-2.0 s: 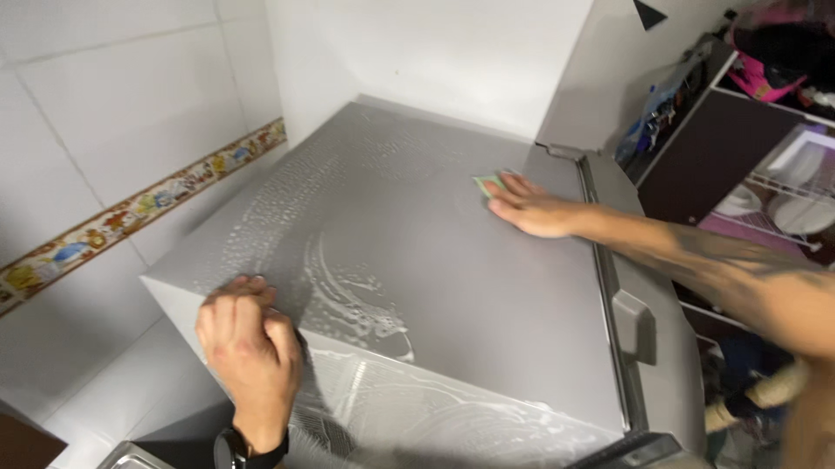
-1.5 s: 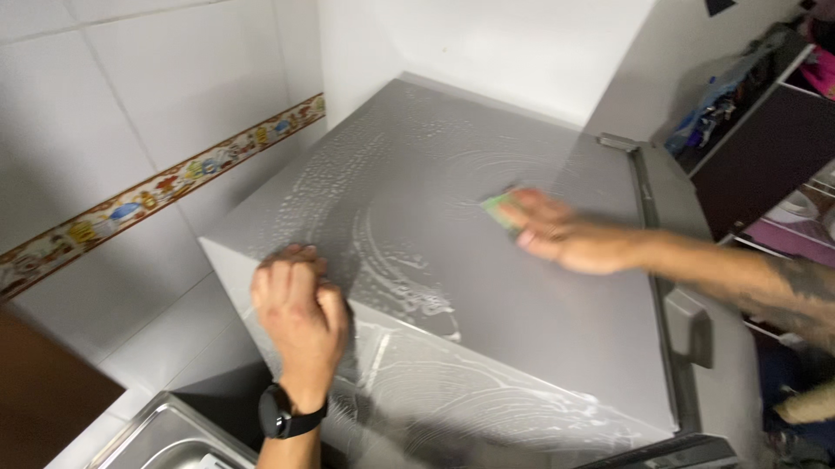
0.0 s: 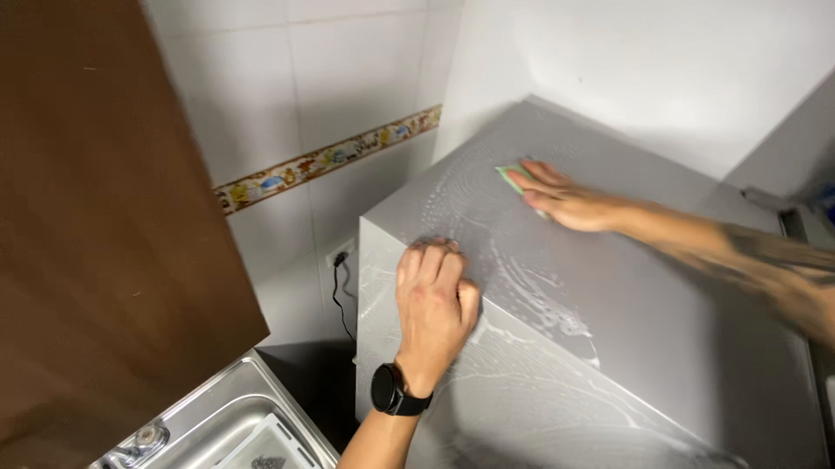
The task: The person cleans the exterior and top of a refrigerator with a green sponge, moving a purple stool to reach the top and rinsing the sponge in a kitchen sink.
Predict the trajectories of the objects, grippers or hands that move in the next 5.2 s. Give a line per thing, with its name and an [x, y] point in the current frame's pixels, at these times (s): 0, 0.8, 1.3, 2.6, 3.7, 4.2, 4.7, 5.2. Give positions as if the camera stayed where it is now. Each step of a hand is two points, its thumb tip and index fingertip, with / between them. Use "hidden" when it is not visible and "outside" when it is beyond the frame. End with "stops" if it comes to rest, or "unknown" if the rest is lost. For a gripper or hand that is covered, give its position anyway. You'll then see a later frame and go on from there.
green sponge: [517, 177] [461, 196] [627, 249] [647, 292] [794, 338] [760, 447] [424, 230] [462, 260]
left hand: [459, 278]/[465, 272] outside outside [428, 465]/outside [480, 466]/outside outside outside outside
right hand: [524, 197]/[500, 175] [470, 218]/[442, 190] [649, 272]/[602, 230] [659, 325]/[620, 268] [711, 336]/[748, 300] [715, 461]/[716, 423] [408, 273]/[398, 223] [468, 315]/[438, 265]

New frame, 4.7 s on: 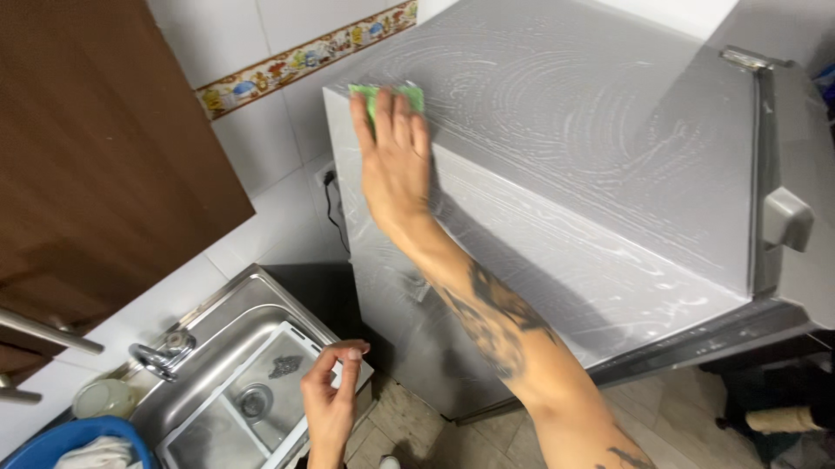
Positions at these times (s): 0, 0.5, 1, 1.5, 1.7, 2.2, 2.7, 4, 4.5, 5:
green sponge: [386, 103] [421, 123] [678, 251] outside [799, 252] [802, 247] [819, 225] [798, 94] [747, 41] [781, 122]
left hand: [356, 349]/[367, 355] [400, 339]/[406, 349] [540, 343]/[539, 346] [703, 339]/[706, 302] [741, 322]/[738, 283] [737, 305]/[723, 274] [735, 305]/[721, 276] unknown
right hand: [375, 148]/[360, 95] [432, 180]/[397, 127] [672, 293]/[665, 247] outside/[823, 211] outside/[783, 239] outside/[776, 252] outside/[782, 233] outside/[777, 81] [768, 25]/[745, 38] [815, 127]/[764, 107]

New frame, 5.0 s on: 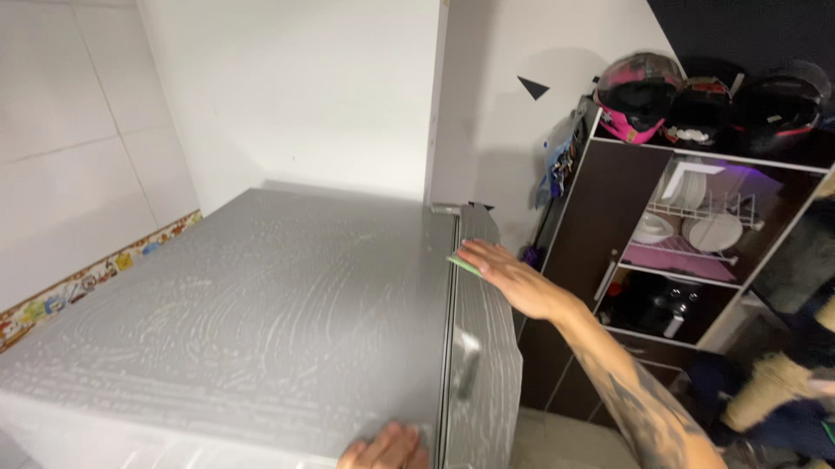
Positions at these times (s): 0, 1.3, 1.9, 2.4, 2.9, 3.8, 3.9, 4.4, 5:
green sponge: [467, 263] [473, 242] [454, 211] [466, 346] outside outside outside outside outside
right hand: [481, 265]/[457, 252] [478, 229]/[461, 229] [449, 201]/[457, 202] [491, 356]/[452, 323] outside outside outside outside outside

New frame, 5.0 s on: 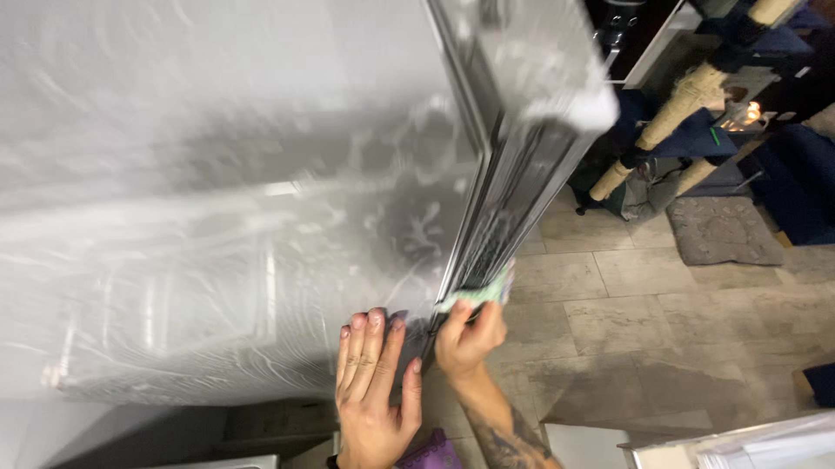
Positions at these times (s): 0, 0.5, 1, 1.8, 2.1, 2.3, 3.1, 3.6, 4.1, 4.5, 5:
green sponge: [478, 293] [457, 335] outside outside outside outside outside outside outside [510, 395] [500, 266]
left hand: [413, 364]/[397, 326] [444, 450]/[421, 421] outside outside outside outside outside outside outside outside [578, 342]/[576, 331]
right hand: [467, 303]/[468, 312] [467, 342]/[472, 323] outside outside outside outside outside outside outside [534, 388]/[513, 382] [519, 261]/[498, 258]

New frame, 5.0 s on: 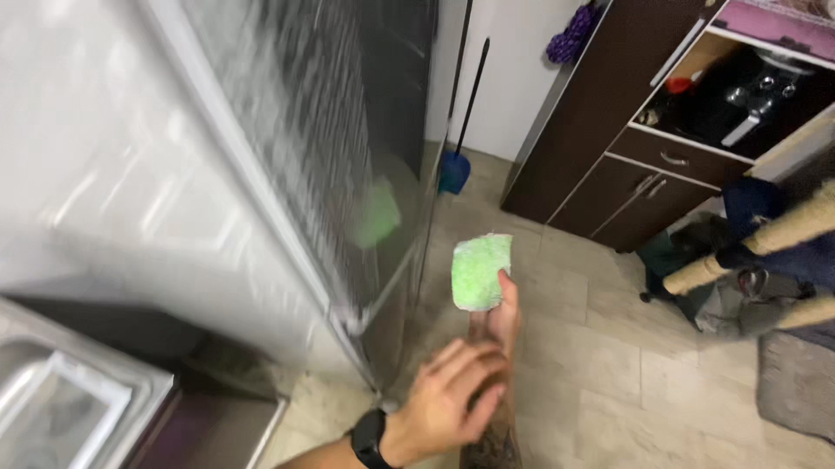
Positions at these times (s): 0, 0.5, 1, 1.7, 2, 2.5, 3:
green sponge: [479, 271] [471, 181] [473, 114] [434, 94] [431, 15] outside outside
left hand: [501, 381]/[507, 368] [540, 249]/[536, 235] [545, 182]/[533, 173] [505, 179]/[494, 172] [552, 153]/[543, 147] [607, 128]/[591, 122] [603, 176]/[585, 170]
right hand: [500, 271]/[483, 263] [496, 171]/[474, 173] [494, 115]/[476, 103] [431, 133]/[433, 92] [426, 68]/[426, 13] [444, 10]/outside outside

